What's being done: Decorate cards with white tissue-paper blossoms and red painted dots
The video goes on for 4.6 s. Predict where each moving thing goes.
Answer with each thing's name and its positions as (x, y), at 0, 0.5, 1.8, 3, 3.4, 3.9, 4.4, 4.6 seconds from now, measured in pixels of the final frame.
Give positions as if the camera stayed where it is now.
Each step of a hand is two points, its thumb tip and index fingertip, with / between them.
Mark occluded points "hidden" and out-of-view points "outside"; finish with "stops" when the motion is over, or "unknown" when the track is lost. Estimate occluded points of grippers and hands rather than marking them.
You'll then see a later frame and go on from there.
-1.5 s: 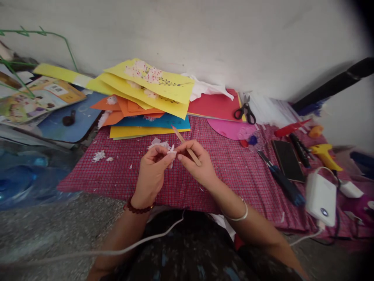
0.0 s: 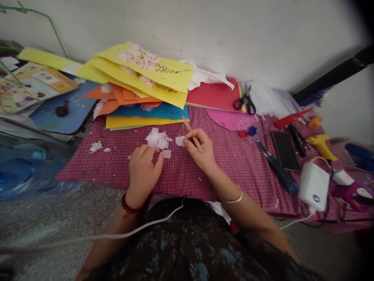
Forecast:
thin wooden stick: (192, 133) (192, 133) (219, 139) (223, 139) (220, 141) (221, 141) (225, 139) (232, 137)
pile of white tissue squares: (158, 139) (158, 139) (160, 132) (182, 133) stops
small white tissue piece: (160, 152) (152, 155) hidden hidden hidden hidden hidden hidden
left hand: (161, 152)/(160, 156) (155, 155)/(155, 160) (163, 131)/(157, 136) unknown
right hand: (185, 141)/(187, 140) (185, 140)/(186, 139) (214, 143)/(211, 143) (219, 144)/(216, 144) (216, 146)/(214, 146) (218, 144)/(215, 144) (220, 142)/(218, 142) (235, 139)/(231, 138)

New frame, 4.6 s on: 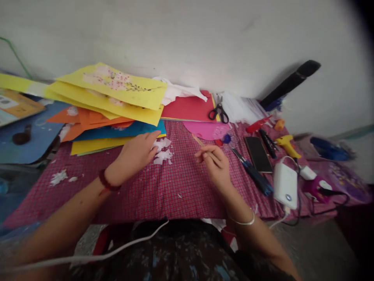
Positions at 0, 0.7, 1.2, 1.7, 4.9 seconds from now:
thin wooden stick: (205, 149) (240, 152) (231, 148) (231, 153) (231, 153)
red card sheet: (188, 108) (188, 108) (188, 108) (188, 108) (333, 106)
left hand: (159, 144)/(163, 136) (206, 197)/(199, 198) (195, 138)/(193, 139) (203, 118)/(202, 115) (202, 107)/(191, 70)
right hand: (207, 151)/(204, 150) (235, 152)/(227, 147) (228, 158)/(221, 150) (224, 113)/(226, 109) outside

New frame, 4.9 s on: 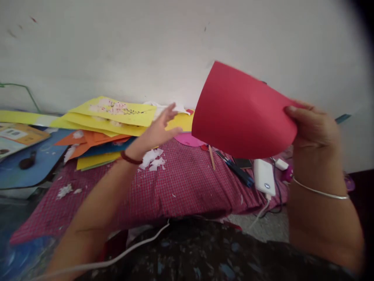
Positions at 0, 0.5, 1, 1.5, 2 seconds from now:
red card sheet: (243, 112) (200, 194) (183, 198) (186, 203) (184, 207)
left hand: (176, 121)/(168, 99) (171, 195)/(173, 184) (165, 203)/(165, 194) (168, 202)/(167, 195) (168, 194)/(155, 171)
right hand: (277, 109)/(276, 102) (259, 154)/(238, 147) unknown

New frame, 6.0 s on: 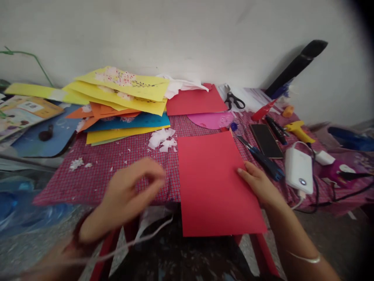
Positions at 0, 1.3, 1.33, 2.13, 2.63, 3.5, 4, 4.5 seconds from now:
pile of white tissue squares: (162, 140) hidden hidden (131, 146) stops
red card sheet: (217, 183) (218, 179) (217, 179) (219, 184) (199, 175) (201, 182) stops
white tissue blossom piece: hidden hidden hidden hidden hidden (190, 163) (175, 173) (166, 234)
right hand: (235, 168)/(232, 165) (236, 169)/(233, 165) (236, 169)/(233, 165) (237, 167)/(236, 165) (224, 160)/(221, 153) (192, 161)/(196, 165) (226, 153)/(223, 154) (230, 142)/(234, 139)

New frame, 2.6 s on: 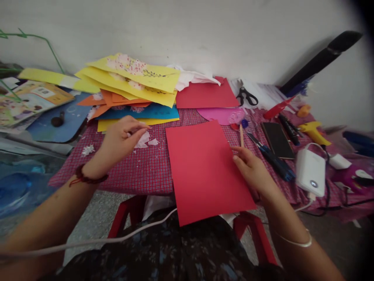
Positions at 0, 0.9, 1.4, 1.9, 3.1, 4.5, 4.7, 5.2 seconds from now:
thin wooden stick: (241, 136) (241, 136) (241, 136) (242, 133) (265, 130) (282, 116) (258, 126) (253, 129)
white tissue blossom piece: hidden (200, 156) (184, 165) (172, 223) (186, 185) (202, 146) (197, 141) (196, 142)
left hand: (148, 131)/(150, 132) (205, 147)/(201, 155) (186, 166)/(181, 168) (175, 219)/(170, 228) (191, 186)/(183, 188) (202, 149)/(198, 151) (200, 138)/(195, 139) (196, 141)/(193, 143)
right hand: (233, 156)/(230, 149) (202, 155)/(205, 159) (236, 149)/(233, 150) (240, 139)/(243, 136) (265, 127)/(257, 126) (273, 114)/(263, 117) (256, 124)/(249, 123) (250, 131)/(245, 131)

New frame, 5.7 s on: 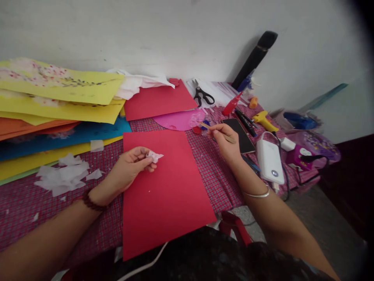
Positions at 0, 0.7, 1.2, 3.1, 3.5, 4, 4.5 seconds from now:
thin wooden stick: (216, 131) (210, 128) (209, 134) stops
yellow hot glue gun: (264, 121) (264, 121) (264, 121) (265, 113) (284, 104) outside (321, 110)
white tissue blossom piece: (155, 157) (156, 160) (158, 155) (153, 157) (155, 156) (157, 155) (130, 143)
left hand: (157, 157)/(152, 155) (160, 161)/(154, 160) (158, 161)/(149, 156) (157, 159)/(151, 156) (159, 158)/(153, 156) (158, 155)/(152, 155) (135, 149)/(128, 143)
right hand: (214, 129)/(210, 129) (212, 135)/(203, 132) (221, 129)/(214, 125) (261, 121)/(264, 120) (276, 110)/(276, 115) (369, 90)/(346, 97) unknown

